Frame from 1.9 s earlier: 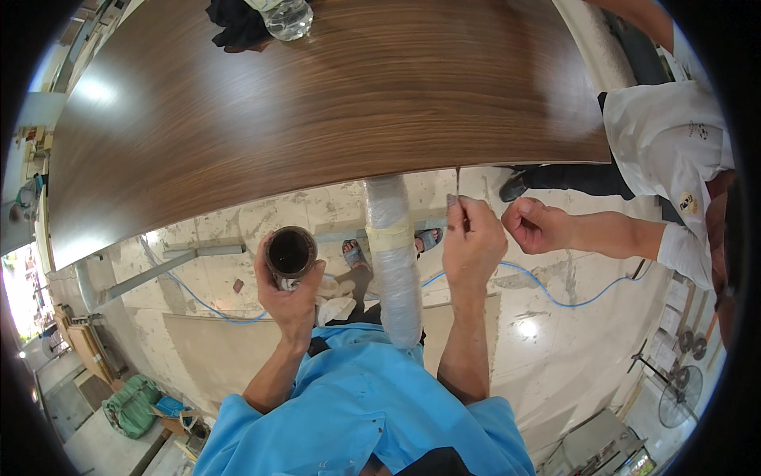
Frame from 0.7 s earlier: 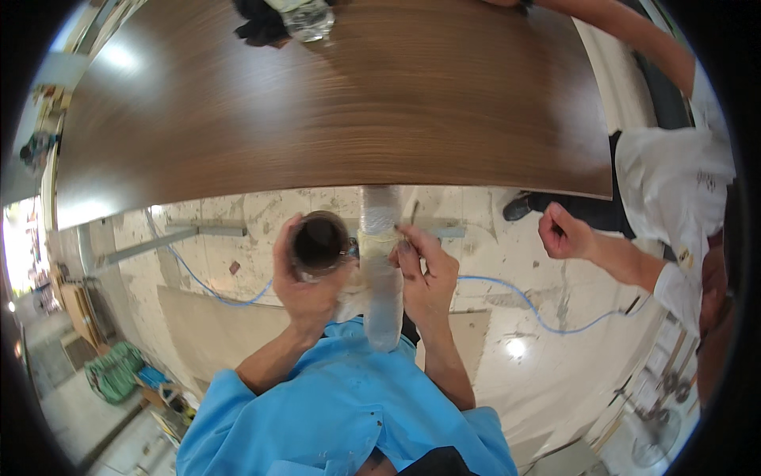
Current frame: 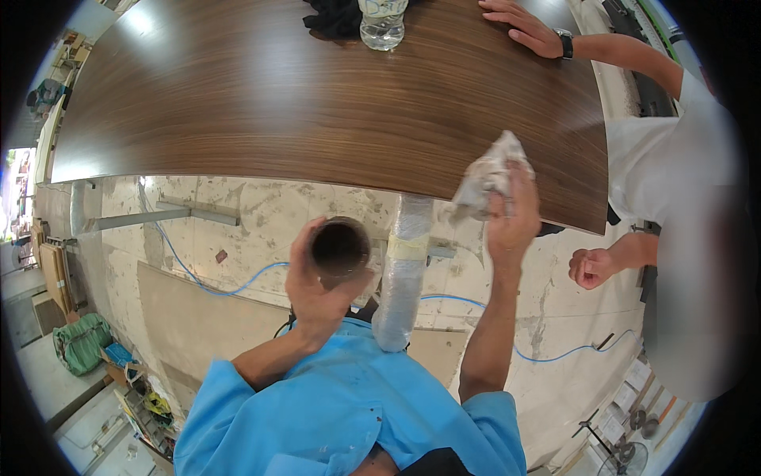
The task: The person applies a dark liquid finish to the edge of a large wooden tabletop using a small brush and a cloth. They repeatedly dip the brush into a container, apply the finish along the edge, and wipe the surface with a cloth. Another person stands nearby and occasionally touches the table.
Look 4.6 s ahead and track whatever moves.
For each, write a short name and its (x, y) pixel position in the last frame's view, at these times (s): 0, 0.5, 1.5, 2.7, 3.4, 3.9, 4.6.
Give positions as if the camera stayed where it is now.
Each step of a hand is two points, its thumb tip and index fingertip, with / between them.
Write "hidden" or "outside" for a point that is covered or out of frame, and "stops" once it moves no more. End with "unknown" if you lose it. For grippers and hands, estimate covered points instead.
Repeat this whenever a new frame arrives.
small jar of dark finish: (339, 250) (231, 300) (215, 295) (513, 286) (522, 285) (507, 278) (461, 262)
small thin brush: hidden hidden hidden (570, 340) (556, 319) (527, 316) (538, 251)
stained white cloth: (490, 176) (247, 176) (232, 191) (409, 269) stops
left hand: (368, 277)/(319, 221) (265, 316)/(209, 270) (253, 305)/(198, 264) (518, 314)/(521, 253) (511, 303)/(529, 255) (503, 299)/(506, 245) (471, 283)/(455, 231)
right hand: (487, 192)/(507, 162) (240, 215)/(229, 191) (191, 252)/(185, 229) (569, 356)/(575, 350) (556, 332)/(563, 324) (532, 327)/(536, 324) (535, 262)/(536, 258)

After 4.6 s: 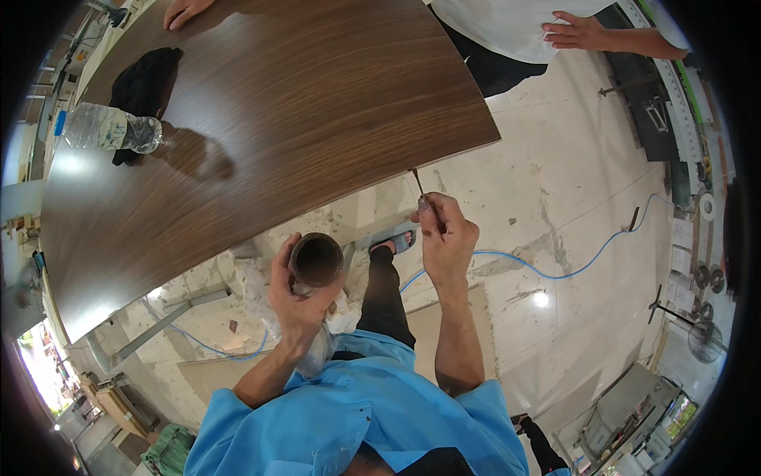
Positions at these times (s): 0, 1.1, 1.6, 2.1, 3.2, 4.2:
small jar of dark finish: (316, 262) (291, 280) (269, 289) (251, 292) (251, 287) (240, 291)
small thin brush: (421, 190) (371, 227) (344, 227) (343, 228) hidden hidden
left hand: (340, 277)/(295, 236) (318, 297)/(266, 254) (298, 304)/(243, 263) (281, 306)/(226, 271) (282, 301)/(227, 264) (271, 301)/(216, 270)
right hand: (423, 205)/(424, 200) (374, 227)/(378, 223) (351, 239)/(357, 237) (332, 243)/(337, 241) (316, 252)/(320, 247) (296, 258)/(302, 253)

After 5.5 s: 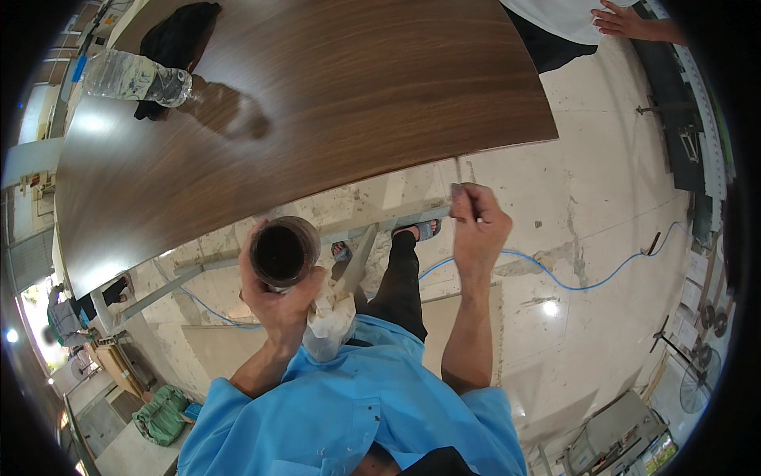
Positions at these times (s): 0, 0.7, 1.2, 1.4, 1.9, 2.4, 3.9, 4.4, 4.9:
small jar of dark finish: (284, 252) (305, 235) (324, 229) (332, 225) (347, 216) stops
small thin brush: (458, 178) (472, 173) (512, 166) (505, 169) (536, 163) (537, 166) (536, 164) (492, 175) (496, 172)
left hand: (318, 272)/(259, 224) (339, 255)/(281, 205) (356, 249)/(297, 197) (364, 246)/(307, 194) (379, 236)/(323, 185) (380, 234)/(322, 181) stops
right hand: (451, 192)/(451, 190) (477, 186)/(476, 186) (507, 178)/(504, 181) (511, 180)/(508, 181) (533, 173)/(532, 178) (530, 176)/(531, 183) (530, 175)/(529, 181) (494, 182)/(499, 189) (471, 187)/(476, 190)

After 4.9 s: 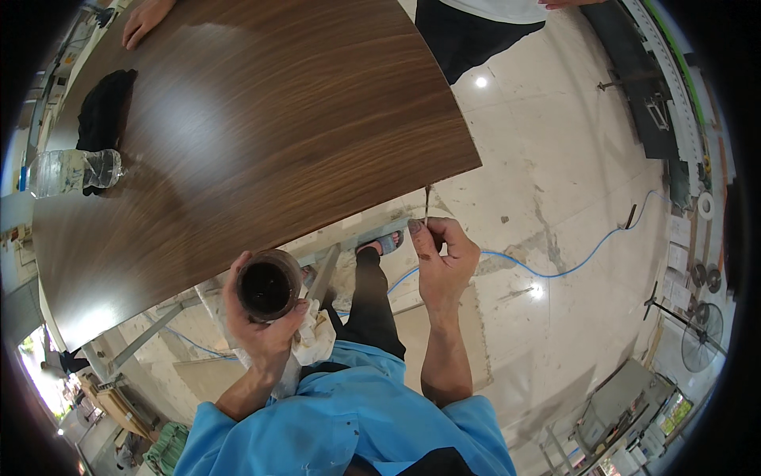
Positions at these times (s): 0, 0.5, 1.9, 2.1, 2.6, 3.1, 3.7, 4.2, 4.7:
small jar of dark finish: (269, 284) (268, 284) (263, 292) (259, 289) (247, 304) (225, 318) (197, 337) (191, 345) (192, 345)
small thin brush: (427, 208) (369, 231) (390, 241) (391, 236) (393, 218) (311, 246) (290, 257) (228, 284) (288, 285)
left hand: (304, 302)/(239, 254) (303, 301)/(238, 254) (301, 308)/(233, 262) (297, 305)/(229, 258) (287, 318)/(215, 275) (260, 330)/(196, 294) (227, 346)/(172, 320) (216, 351)/(168, 330) (220, 352)/(166, 330)
right hand: (400, 230)/(407, 231) (373, 243)/(379, 241) (398, 234)/(400, 232) (391, 234)/(394, 231) (376, 235)/(378, 236) (310, 261)/(313, 258) (278, 277)/(283, 273) (240, 294)/(242, 290) (284, 309)/(280, 278)

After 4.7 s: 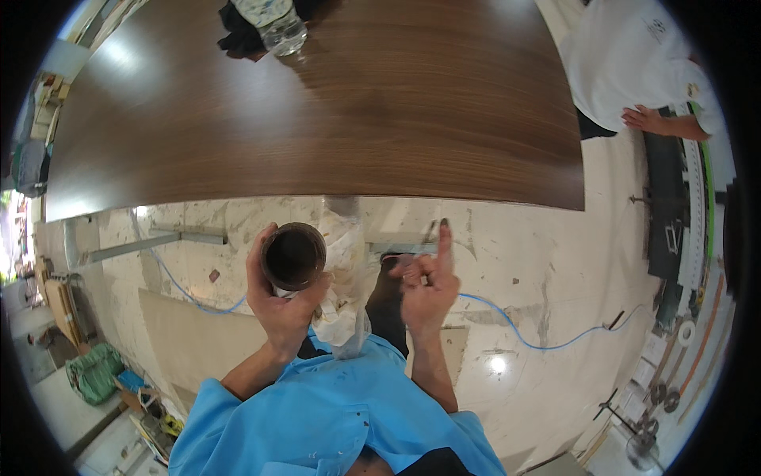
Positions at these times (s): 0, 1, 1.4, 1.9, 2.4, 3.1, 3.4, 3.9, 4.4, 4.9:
small jar of dark finish: (293, 256) (299, 235) (356, 250) (342, 312) (407, 264) (377, 240) (360, 241) (374, 251) (376, 246) (384, 241)
small thin brush: (427, 238) (563, 279) (596, 290) (600, 266) (603, 242) (506, 315) (542, 246) (548, 225) (547, 221) (558, 224)
stained white cloth: (341, 292) (373, 164) (565, 223) (322, 192) (567, 233) (366, 280) (343, 284) (346, 287) (342, 295) (343, 298)
left hand: (325, 277)/(265, 226) (322, 259)/(293, 213) (385, 267)/(345, 228) (376, 312)/(325, 296) (435, 283)/(389, 237) (404, 263)/(363, 217) (383, 260)/(349, 216) (393, 271)/(359, 225) (402, 267)/(358, 221) (407, 262)/(366, 215)
right hand: (409, 259)/(423, 229) (390, 203)/(393, 171) (594, 235)/(608, 223) (369, 238)/(360, 215) (581, 258)/(596, 238) (497, 287)/(488, 270) (545, 255)/(543, 250) (544, 238)/(545, 233) (546, 229)/(546, 226) (555, 234)/(554, 232)

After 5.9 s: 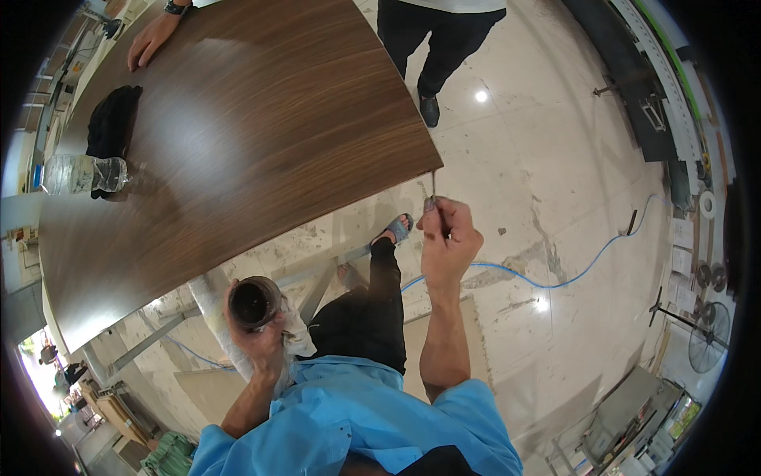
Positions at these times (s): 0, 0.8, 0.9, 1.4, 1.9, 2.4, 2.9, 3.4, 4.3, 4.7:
small jar of dark finish: (254, 302) (246, 309) (244, 310) (244, 315) (239, 321) (240, 327) (243, 322) (247, 313) (238, 329) (234, 333)
small thin brush: (434, 190) (387, 211) (418, 198) (374, 214) (321, 239) (326, 235) (330, 232) (441, 189) (295, 250) (272, 252)
stained white cloth: (296, 336) (289, 341) (289, 342) (286, 343) (282, 345) (281, 348) (286, 345) (292, 341) (280, 349) (275, 352)
left hand: (281, 312)/(234, 286) (274, 318)/(226, 292) (272, 320)/(223, 295) (269, 322)/(223, 296) (267, 328)/(218, 304) (267, 333)/(217, 311) (271, 327)/(221, 304) (275, 320)/(226, 296) (268, 337)/(212, 313) (268, 338)/(210, 319)
right hand: (429, 207)/(431, 209) (385, 225)/(388, 224) (403, 220)/(404, 221) (368, 227)/(372, 229) (325, 253)/(330, 256) (328, 250)/(332, 250) (337, 245)/(342, 242) (438, 198)/(437, 201) (294, 266)/(302, 264) (277, 263)/(281, 263)

